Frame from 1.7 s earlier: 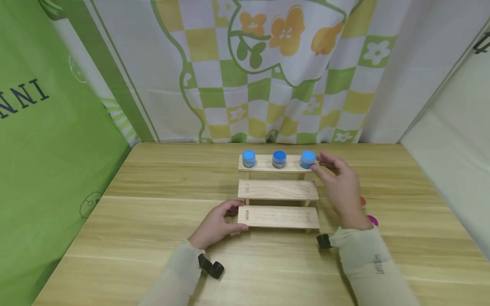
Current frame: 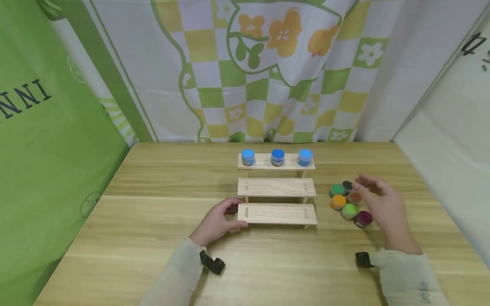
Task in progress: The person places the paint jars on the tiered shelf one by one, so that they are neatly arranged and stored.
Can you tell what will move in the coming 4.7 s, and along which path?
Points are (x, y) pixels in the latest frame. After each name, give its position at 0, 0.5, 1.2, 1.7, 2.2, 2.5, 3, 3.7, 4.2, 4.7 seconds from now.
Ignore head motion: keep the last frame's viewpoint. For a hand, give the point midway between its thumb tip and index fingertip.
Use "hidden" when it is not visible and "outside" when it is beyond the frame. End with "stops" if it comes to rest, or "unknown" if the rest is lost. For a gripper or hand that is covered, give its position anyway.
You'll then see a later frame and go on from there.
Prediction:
magenta paint jar: (364, 219) (364, 219) (364, 219) (365, 219) (366, 218) (367, 215) (360, 210) (338, 200) (326, 194) (312, 192)
right hand: (357, 180) (365, 185) (370, 205) (363, 215) (365, 214) (364, 211) (359, 207) (339, 197) (326, 193) (313, 191)

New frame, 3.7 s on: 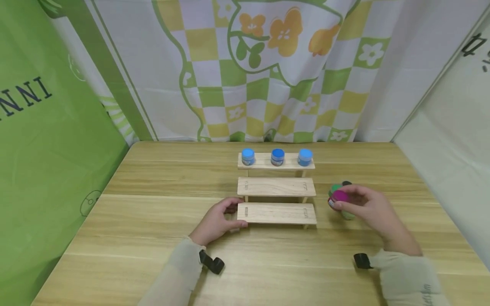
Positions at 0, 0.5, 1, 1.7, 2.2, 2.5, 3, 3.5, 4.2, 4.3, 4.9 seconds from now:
magenta paint jar: (338, 200) (326, 194) (313, 191) (300, 188) (285, 186) (279, 185) (271, 184) (265, 183) (256, 182) (255, 182) (249, 181)
right hand: (338, 197) (326, 192) (313, 191) (302, 186) (286, 185) (280, 185) (272, 183) (266, 182) (257, 181) (256, 181) (250, 180)

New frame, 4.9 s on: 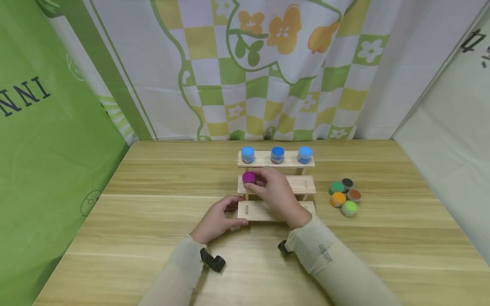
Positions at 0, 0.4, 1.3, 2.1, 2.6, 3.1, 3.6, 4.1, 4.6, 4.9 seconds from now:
right hand: (250, 179) (250, 179) (272, 185) (299, 187) (316, 190) (330, 193) (336, 196) (347, 198) (350, 201) (349, 203)

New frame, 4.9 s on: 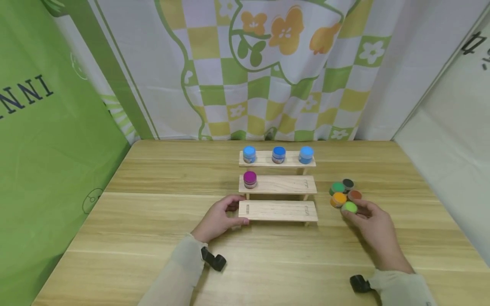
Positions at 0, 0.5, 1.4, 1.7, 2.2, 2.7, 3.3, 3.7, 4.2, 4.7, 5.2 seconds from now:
lime green paint jar: (349, 208) (349, 208) (345, 200) (338, 196) (326, 190) (318, 187) (306, 184) (301, 182) (295, 180) (295, 181) (289, 179)
right hand: (350, 203) (350, 203) (346, 196) (339, 192) (326, 188) (318, 184) (307, 182) (302, 179) (297, 177) (296, 178) (289, 178)

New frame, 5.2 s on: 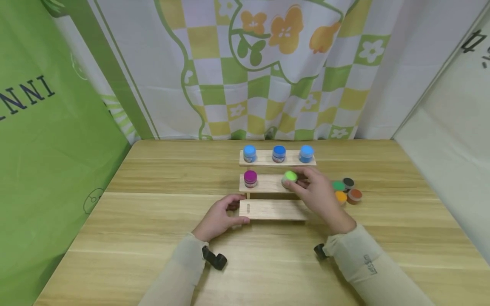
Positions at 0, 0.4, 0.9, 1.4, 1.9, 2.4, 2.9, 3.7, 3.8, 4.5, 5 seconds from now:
right hand: (290, 177) (286, 177) (282, 177) (281, 177) (282, 178) (282, 178) (296, 182) (334, 178) (338, 178) (360, 181) (357, 190)

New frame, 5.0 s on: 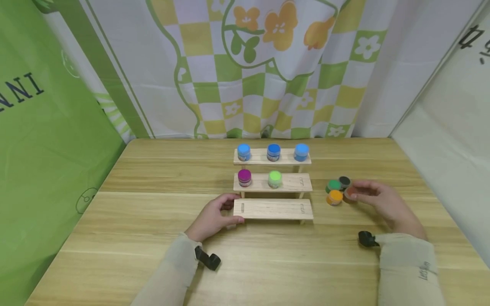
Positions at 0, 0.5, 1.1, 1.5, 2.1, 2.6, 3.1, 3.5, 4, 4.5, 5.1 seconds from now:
reddish-brown paint jar: (351, 194) (351, 193) (352, 189) (347, 185) (333, 173) (320, 174) (310, 177) (304, 178) stops
right hand: (353, 189) (353, 191) (354, 186) (348, 181) (335, 170) (322, 172) (311, 174) (305, 176) (304, 176) (313, 172) (339, 165)

